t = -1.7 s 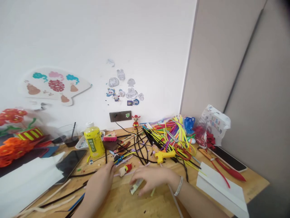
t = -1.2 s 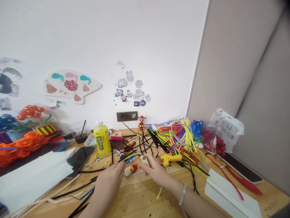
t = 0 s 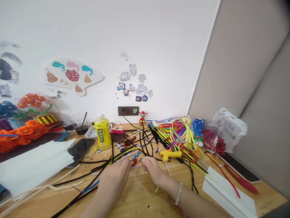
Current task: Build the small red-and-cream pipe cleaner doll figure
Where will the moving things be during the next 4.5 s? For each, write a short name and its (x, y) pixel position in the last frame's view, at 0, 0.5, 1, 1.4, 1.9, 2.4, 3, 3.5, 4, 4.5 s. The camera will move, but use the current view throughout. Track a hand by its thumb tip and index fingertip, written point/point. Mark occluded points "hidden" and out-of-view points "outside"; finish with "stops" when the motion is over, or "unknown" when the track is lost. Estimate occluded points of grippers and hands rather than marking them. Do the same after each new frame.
white lighter: (143, 163) (141, 162) hidden hidden hidden hidden hidden (137, 182) (139, 180) (139, 180)
long blue pipe cleaner: (93, 185) (93, 188) (94, 187) (93, 187) (94, 187) (94, 187) (93, 187) (90, 189) (105, 182) (118, 176)
left hand: (131, 164)/(130, 165) (131, 165)/(130, 166) (131, 165)/(130, 168) (131, 164)/(130, 166) (131, 165)/(130, 168) (131, 165)/(130, 168) (130, 164)/(130, 166) (127, 161)/(129, 162) (127, 156)/(126, 160) (127, 153)/(124, 159)
right hand: (143, 160)/(147, 168) (140, 160)/(145, 169) (139, 162)/(140, 171) (143, 157)/(147, 165) (141, 159)/(143, 167) (139, 161)/(140, 170) (140, 160)/(144, 169) (135, 192)/(135, 182) (162, 142)/(162, 145) (173, 139)/(170, 138)

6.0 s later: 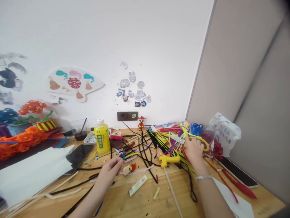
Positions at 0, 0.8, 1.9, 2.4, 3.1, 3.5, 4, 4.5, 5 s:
long blue pipe cleaner: (99, 208) (122, 155) (126, 156) (122, 156) (118, 179) (116, 193) (116, 193) hidden hidden
red and yellow scissors: (184, 142) (149, 159) (142, 167) (138, 166) (134, 174) (145, 156) (181, 146) stops
left hand: (126, 159)/(125, 165) (125, 159)/(123, 166) (126, 161)/(127, 166) (115, 159)/(114, 164) (119, 160)/(119, 162) (116, 156)/(116, 158) (125, 160)/(124, 164) (136, 173)/(137, 174) (136, 171)/(135, 178)
right hand: (189, 144)/(186, 141) (152, 166)/(147, 153) (146, 176)/(140, 163) (144, 176)/(138, 162) (136, 185)/(135, 170) (150, 161)/(146, 151) (183, 148)/(181, 146) (133, 181)/(134, 179) (136, 167)/(136, 168)

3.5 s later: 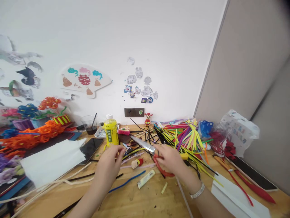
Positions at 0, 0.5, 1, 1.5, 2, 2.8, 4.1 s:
red and yellow scissors: (154, 151) (189, 143) stops
left hand: (125, 150)/(125, 151) (134, 154)/(132, 157) (145, 166)/(145, 168) (144, 165)/(143, 171) (145, 167)/(143, 174) (146, 164)/(141, 173) (143, 167)/(145, 169)
right hand: (157, 155)/(154, 146) (191, 145)/(189, 143) (141, 174)/(143, 171) (145, 161)/(144, 162) (148, 165)/(146, 165) (146, 170)/(143, 171) (146, 165)/(146, 169)

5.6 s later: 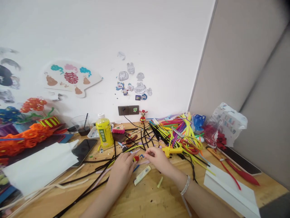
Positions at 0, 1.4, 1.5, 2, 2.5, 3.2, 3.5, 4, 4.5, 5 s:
small wavy blue pipe cleaner piece: (142, 156) (142, 162) stops
red-and-cream pipe cleaner doll: (135, 159) (142, 164) (142, 164) (142, 163) (141, 162) (141, 162) (141, 161) (141, 163) stops
left hand: (136, 162)/(138, 156) (143, 163)/(144, 156) (143, 160)/(144, 156) (142, 160)/(142, 157) (140, 160)/(141, 154) (140, 160)/(142, 155) (141, 160)/(142, 156) (140, 159)/(142, 157) (143, 161)/(143, 156) (142, 162)/(144, 157)

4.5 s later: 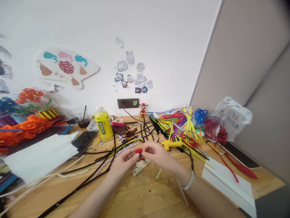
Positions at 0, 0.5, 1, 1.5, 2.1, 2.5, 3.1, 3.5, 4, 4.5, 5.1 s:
small wavy blue pipe cleaner piece: (140, 156) (139, 154) (139, 155) (139, 155) (138, 153) (138, 153) (139, 155) (140, 155) (134, 148) (132, 147) (131, 146)
red-and-cream pipe cleaner doll: (140, 157) (140, 157) (139, 157) (139, 157) (138, 155) (138, 156) (135, 161) (136, 163) (131, 157) (129, 155) hidden
yellow hot glue gun: (170, 144) (170, 144) (170, 144) (170, 144) (170, 144) (170, 144) (170, 144) (170, 144) (166, 144) (167, 130) (152, 142)
left hand: (141, 154)/(141, 149) (141, 155)/(142, 149) (140, 154)/(143, 149) (139, 154)/(141, 146) (139, 152)/(140, 146) (139, 152)/(140, 148) (138, 151)/(139, 156) (142, 154)/(139, 163) (135, 148)/(132, 156) (134, 146)/(130, 154) (131, 146)/(129, 153)
right hand: (143, 153)/(143, 156) (141, 153)/(143, 153) (142, 154)/(143, 152) (141, 155)/(143, 151) (141, 153)/(142, 152) (142, 152)/(142, 153) (145, 156)/(141, 158) (145, 150)/(142, 150) (170, 144)/(168, 143) (167, 132)/(166, 129) (151, 142)/(153, 146)

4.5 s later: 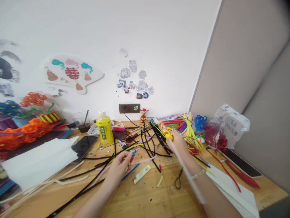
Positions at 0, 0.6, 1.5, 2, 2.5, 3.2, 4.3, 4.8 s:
yellow hot glue gun: (168, 136) (154, 148) (153, 151) (153, 150) (154, 149) (154, 148) (152, 150) (153, 150)
right hand: (168, 138)/(167, 134) (153, 148)/(154, 153) (150, 150)/(153, 156) (151, 149)/(154, 154) unknown

